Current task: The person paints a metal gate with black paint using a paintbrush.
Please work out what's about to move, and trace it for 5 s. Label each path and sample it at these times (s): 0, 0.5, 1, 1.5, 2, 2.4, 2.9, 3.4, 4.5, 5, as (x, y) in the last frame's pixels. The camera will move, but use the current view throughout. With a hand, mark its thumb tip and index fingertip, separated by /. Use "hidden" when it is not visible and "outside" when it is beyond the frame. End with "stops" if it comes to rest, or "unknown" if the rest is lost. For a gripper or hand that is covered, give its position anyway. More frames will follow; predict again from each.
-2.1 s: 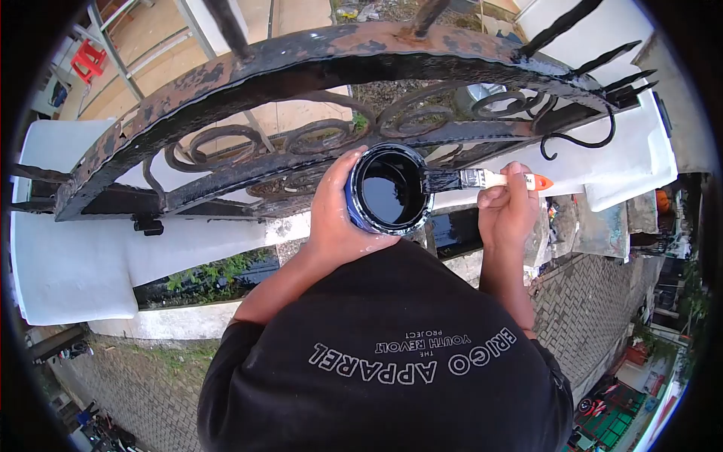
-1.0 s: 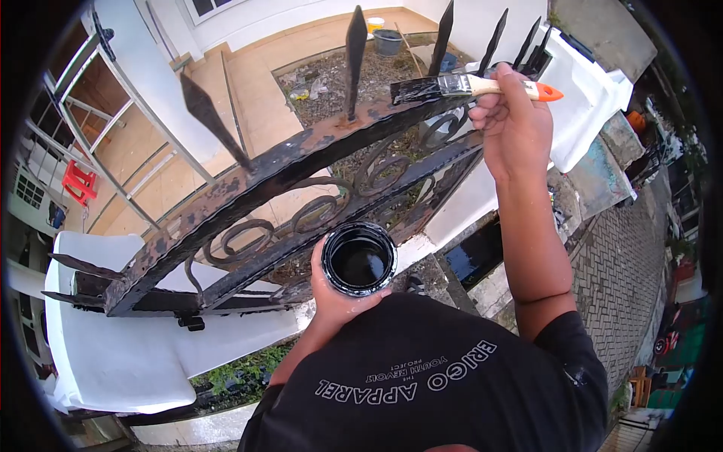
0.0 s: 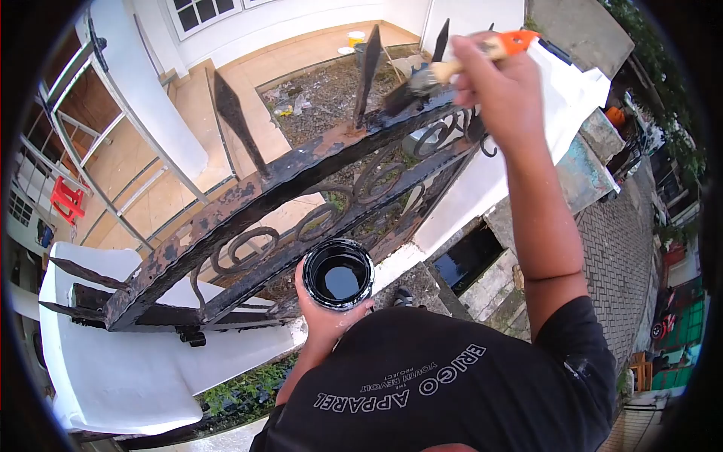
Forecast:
open can of black paint: (338, 275) (336, 273) (335, 271) (337, 267) (338, 260) (337, 258) (337, 257) (338, 256) (346, 271) (333, 274)
orange-tipped wooden paintbrush: (450, 70) (454, 87) (488, 126) (460, 120) (493, 119) (500, 105) (472, 101) (460, 139) (443, 144) (514, 112)
right hand: (456, 42)/(452, 56) (451, 64)/(456, 78) (468, 110)/(487, 126) (459, 104)/(476, 128) (494, 101)/(500, 123) (500, 85)/(506, 107) (474, 79)/(482, 100) (464, 134)/(471, 139) (451, 154)/(448, 142) (531, 107)/(528, 99)

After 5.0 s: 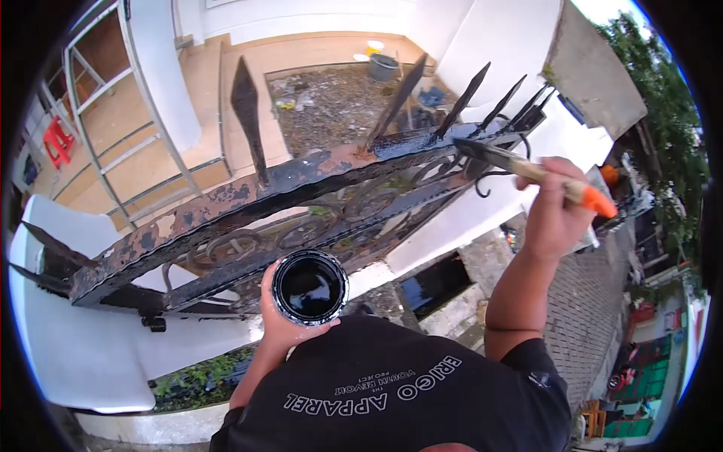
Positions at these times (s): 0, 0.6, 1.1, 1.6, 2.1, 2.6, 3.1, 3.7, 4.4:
open can of black paint: (310, 288) (323, 288) (328, 286) (303, 282) (297, 282) (298, 289) (292, 291) (340, 273) (348, 278)
orange-tipped wooden paintbrush: (529, 172) (455, 188) (484, 177) (484, 135) (459, 156) (496, 177) (509, 185) (529, 222) (418, 259)
left hand: (335, 325)/(280, 260) (362, 312)/(283, 270) (371, 307)/(288, 273) (342, 311)/(264, 259) (334, 314)/(256, 259) (335, 321)/(256, 265) (326, 322)/(255, 267) (376, 304)/(310, 253) (367, 306)/(315, 258)
right hand: (547, 171)/(545, 163) (450, 208)/(460, 190) (478, 207)/(482, 192) (478, 132)/(478, 129) (459, 151)/(465, 149) (499, 180)/(499, 184) (508, 189)/(508, 188) (545, 228)/(536, 220) (425, 253)/(425, 248)

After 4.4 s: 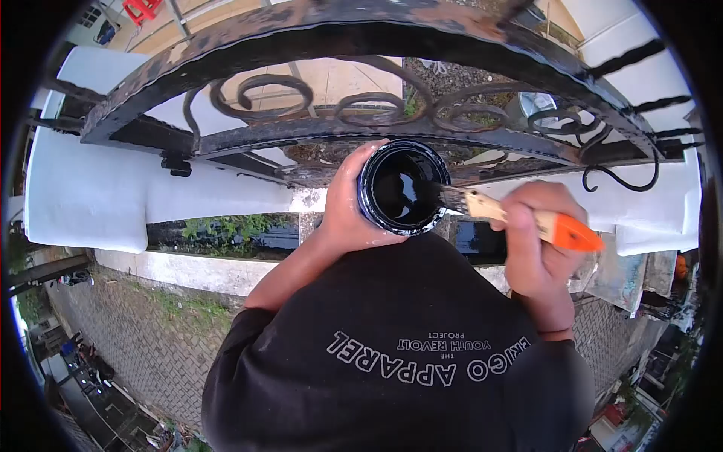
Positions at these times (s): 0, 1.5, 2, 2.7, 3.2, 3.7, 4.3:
open can of black paint: (403, 188) (320, 171) (296, 180) (272, 185) (272, 186) (272, 187) (263, 184)
orange-tipped wooden paintbrush: (503, 211) (539, 161) (546, 28) outside outside (410, 40) (525, 94)
left hand: (410, 231)/(373, 144) (333, 230)/(296, 125) (308, 237)/(278, 136) (280, 240)/(256, 143) unknown
right hand: (516, 210)/(519, 203) (587, 178)/(569, 170) (627, 22)/(603, 24) unknown

